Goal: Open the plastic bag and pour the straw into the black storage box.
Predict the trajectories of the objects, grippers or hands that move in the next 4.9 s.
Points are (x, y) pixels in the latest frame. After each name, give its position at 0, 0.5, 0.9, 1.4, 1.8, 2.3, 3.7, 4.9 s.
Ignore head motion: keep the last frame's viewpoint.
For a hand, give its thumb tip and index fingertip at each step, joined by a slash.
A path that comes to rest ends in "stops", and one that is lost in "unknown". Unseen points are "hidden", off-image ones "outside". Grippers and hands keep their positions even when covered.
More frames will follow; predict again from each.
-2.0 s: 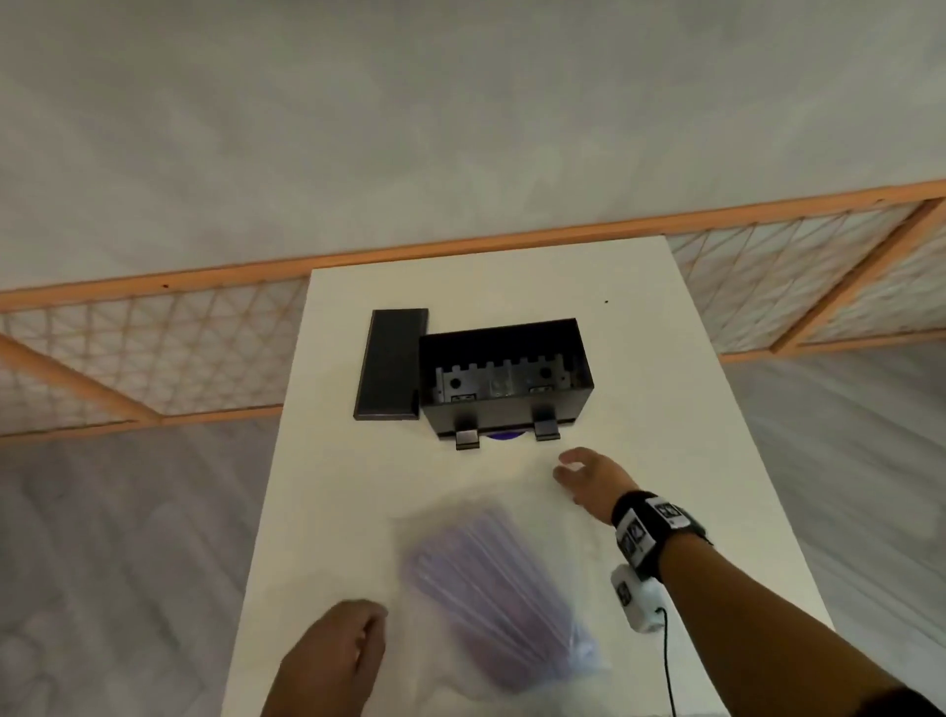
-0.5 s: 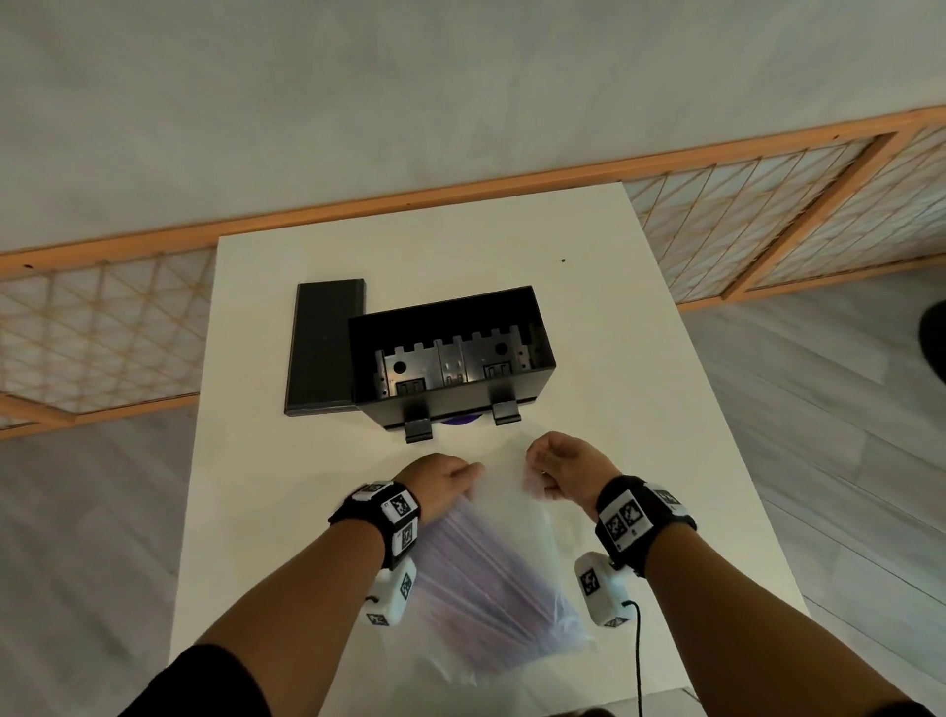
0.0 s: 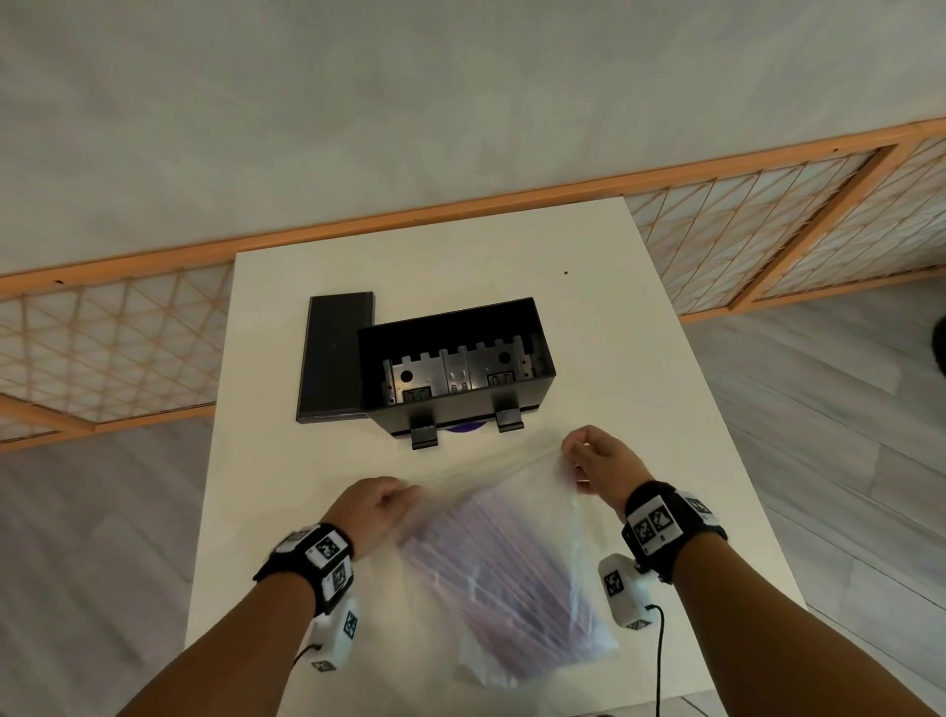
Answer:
clear plastic bag: (506, 569) (521, 551) (510, 525) (488, 531) (484, 526) (487, 524) (445, 502) (395, 341)
bundle of pink and blue straws: (506, 588) (527, 565) (523, 533) (492, 515) (465, 517) (483, 496) (444, 473) (398, 365)
left hand: (422, 485)/(400, 516) (419, 509)/(384, 555) (446, 436)/(410, 468) (405, 488)/(426, 488) (412, 483)/(443, 477) (455, 521)/(467, 506) (482, 501)/(390, 381) (328, 255)/(369, 308)
right hand: (572, 447)/(565, 455) (582, 435)/(575, 449) (565, 492)/(556, 502) (601, 568)/(593, 577) (577, 563)/(571, 520) (475, 535)/(480, 485) (461, 415)/(442, 425) (453, 234)/(448, 292)

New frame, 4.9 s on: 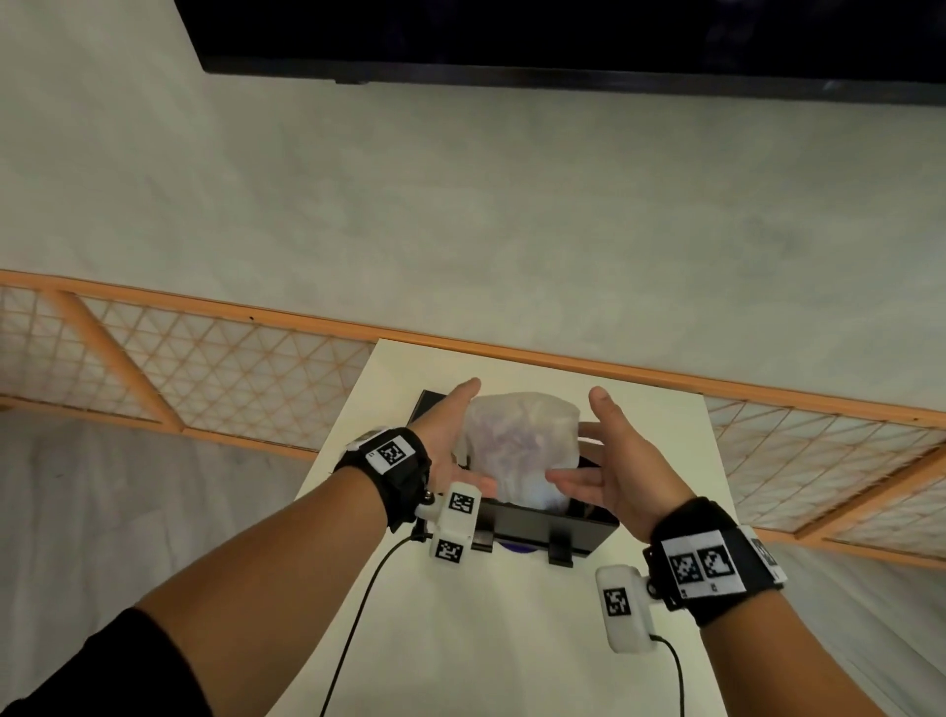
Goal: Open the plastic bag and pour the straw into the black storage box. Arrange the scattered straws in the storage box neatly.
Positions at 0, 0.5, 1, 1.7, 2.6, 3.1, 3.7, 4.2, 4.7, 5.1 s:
clear plastic bag: (522, 448) (506, 443) (530, 409) (517, 346) (292, 691) (264, 621) stops
bundle of pink and blue straws: (522, 466) (513, 475) (501, 479) (501, 479) (501, 479) (501, 479) (491, 465) (474, 510) stops
black storage box: (532, 514) (532, 514) (532, 514) (532, 514) (532, 514) (532, 514) (529, 507) (526, 554) (518, 564) (514, 574)
left hand: (493, 374)/(492, 417) (487, 427)/(475, 393) (494, 365)/(500, 367) (456, 295)/(467, 299) (271, 667)/(278, 671) (314, 691)/outside (444, 621)/(445, 631) (487, 566)/(474, 534) (468, 562)/(462, 539) (471, 564)/(466, 561)
right hand: (589, 391)/(561, 426) (538, 420)/(543, 428) (576, 359)/(577, 363) (584, 310)/(581, 309) (492, 707)/(480, 693) (534, 592)/(537, 560) (546, 525)/(529, 518) (510, 586)/(514, 569) (489, 597)/(481, 569) (483, 595)/(481, 578)

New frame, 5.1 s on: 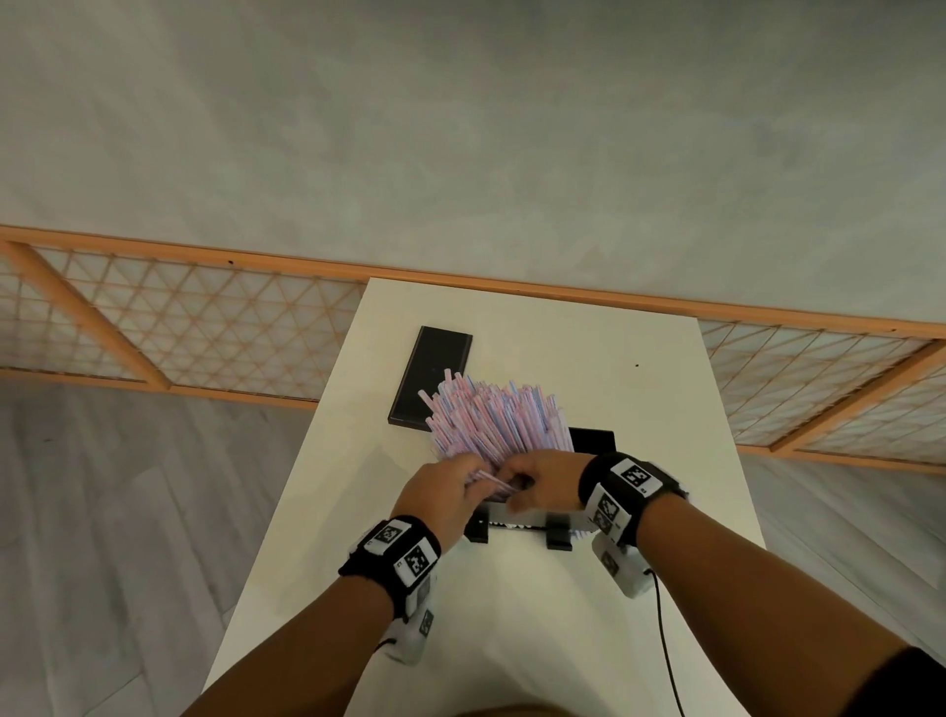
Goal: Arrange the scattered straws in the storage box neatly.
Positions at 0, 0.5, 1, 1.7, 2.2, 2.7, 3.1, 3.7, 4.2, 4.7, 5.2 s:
bundle of pink and blue straws: (497, 426) (498, 428) (501, 435) (505, 435) (504, 435) (507, 435) (506, 431) (507, 440) stops
left hand: (493, 479)/(488, 477) (486, 469)/(477, 439) (468, 496)/(456, 481) (479, 493)/(468, 490) (459, 466)/(451, 497) (444, 447)/(430, 482) (453, 459)/(447, 473) (447, 497)/(446, 475) (476, 498)/(462, 494) (467, 495)/(452, 483) (444, 474)/(438, 462)
right hand: (506, 506)/(502, 492) (510, 480)/(532, 495) (505, 510)/(516, 512) (492, 527)/(502, 516) (477, 518)/(488, 492) (482, 482)/(502, 495) (468, 482)/(478, 484) (485, 533)/(487, 513) (478, 524)/(489, 516) (476, 515)/(492, 493) (484, 527)/(495, 504)

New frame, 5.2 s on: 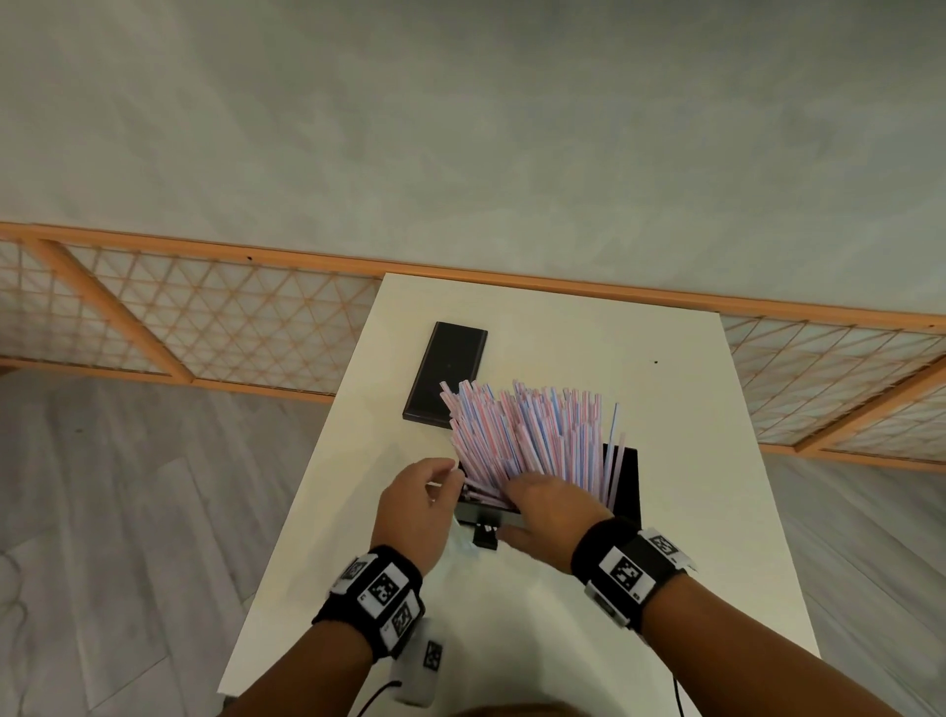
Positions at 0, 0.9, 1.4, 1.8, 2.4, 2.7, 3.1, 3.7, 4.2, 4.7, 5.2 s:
left hand: (457, 471)/(452, 458) (488, 489)/(482, 488) (484, 500)/(474, 498) (483, 494)/(482, 480) (486, 492)/(474, 493) (484, 487)/(477, 493) (467, 477)/(459, 480) (477, 443)/(449, 436) (460, 417)/(465, 432) (464, 434)/(460, 446) (485, 478)/(474, 456)
right hand: (497, 524)/(508, 502) (606, 515)/(587, 513) (496, 532)/(507, 517) (479, 526)/(483, 512) (476, 518)/(492, 492) (483, 514)/(504, 492) (503, 480)/(515, 485) (493, 489)/(491, 482) (464, 474)/(469, 460) (493, 468)/(505, 468) (500, 510)/(540, 514)

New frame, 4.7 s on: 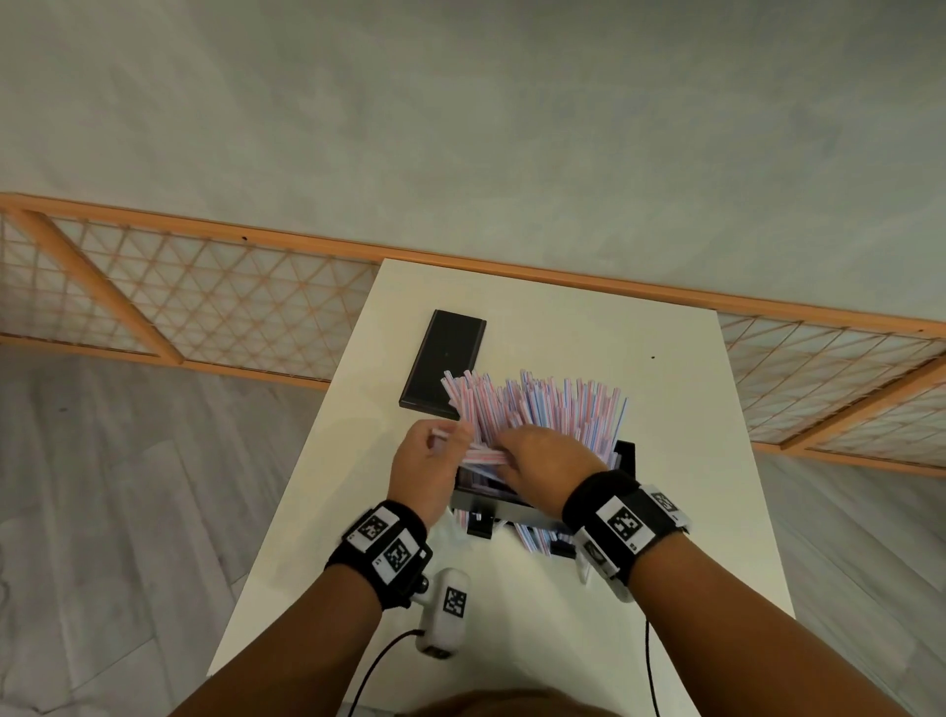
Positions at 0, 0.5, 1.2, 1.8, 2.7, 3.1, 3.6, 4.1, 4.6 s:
left hand: (464, 422)/(460, 435) (485, 467)/(474, 445) (482, 490)/(484, 485) (475, 487)/(477, 471) (477, 471)/(475, 458) (483, 482)/(486, 471) (601, 510)/(597, 512) (594, 493)/(580, 504) (606, 473)/(588, 492)
right hand: (492, 457)/(504, 458) (498, 499)/(538, 505) (514, 538)/(534, 518) (521, 523)/(534, 491) (532, 487)/(536, 500) (635, 487)/(633, 500) (630, 485)/(637, 496) (606, 494)/(624, 516) (601, 481)/(608, 496)

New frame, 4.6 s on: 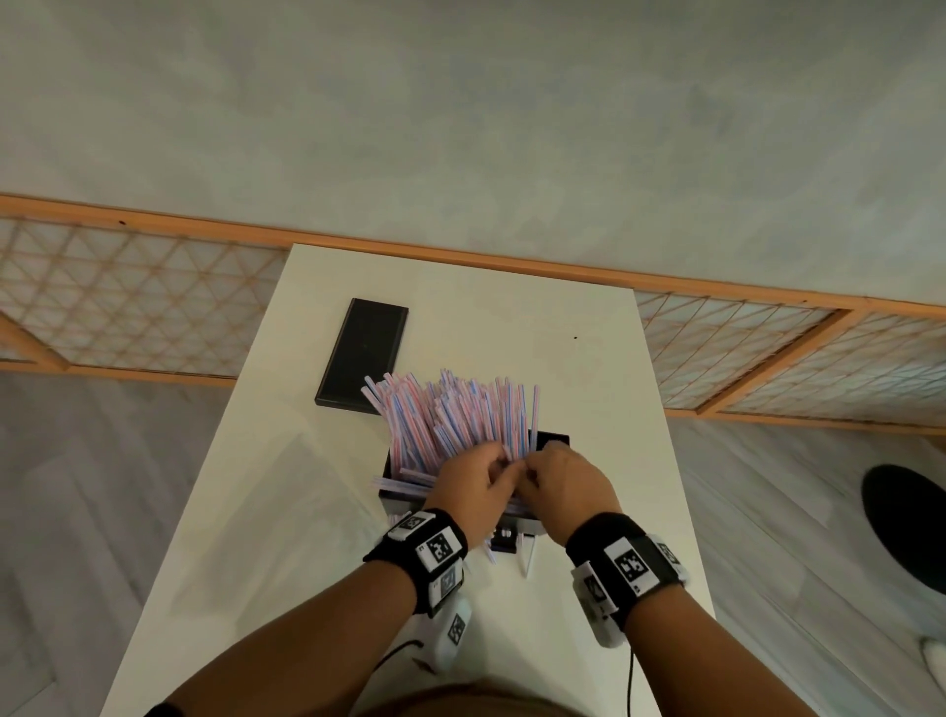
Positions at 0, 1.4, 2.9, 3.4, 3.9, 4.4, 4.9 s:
bundle of pink and blue straws: (455, 429) (446, 440) (449, 441) (444, 448) (452, 443) (459, 443) (452, 456)
left hand: (524, 461)/(507, 481) (407, 448)/(362, 419) (437, 508)/(434, 478) (416, 504)/(411, 485) (421, 518)/(418, 491) (421, 516)/(422, 497) (419, 520)/(408, 500)
right hand: (521, 468)/(530, 482) (468, 509)/(481, 478) (465, 534)/(466, 490) (461, 513)/(458, 500) (441, 569)/(461, 533) (450, 546)/(461, 520) (510, 509)/(526, 521)

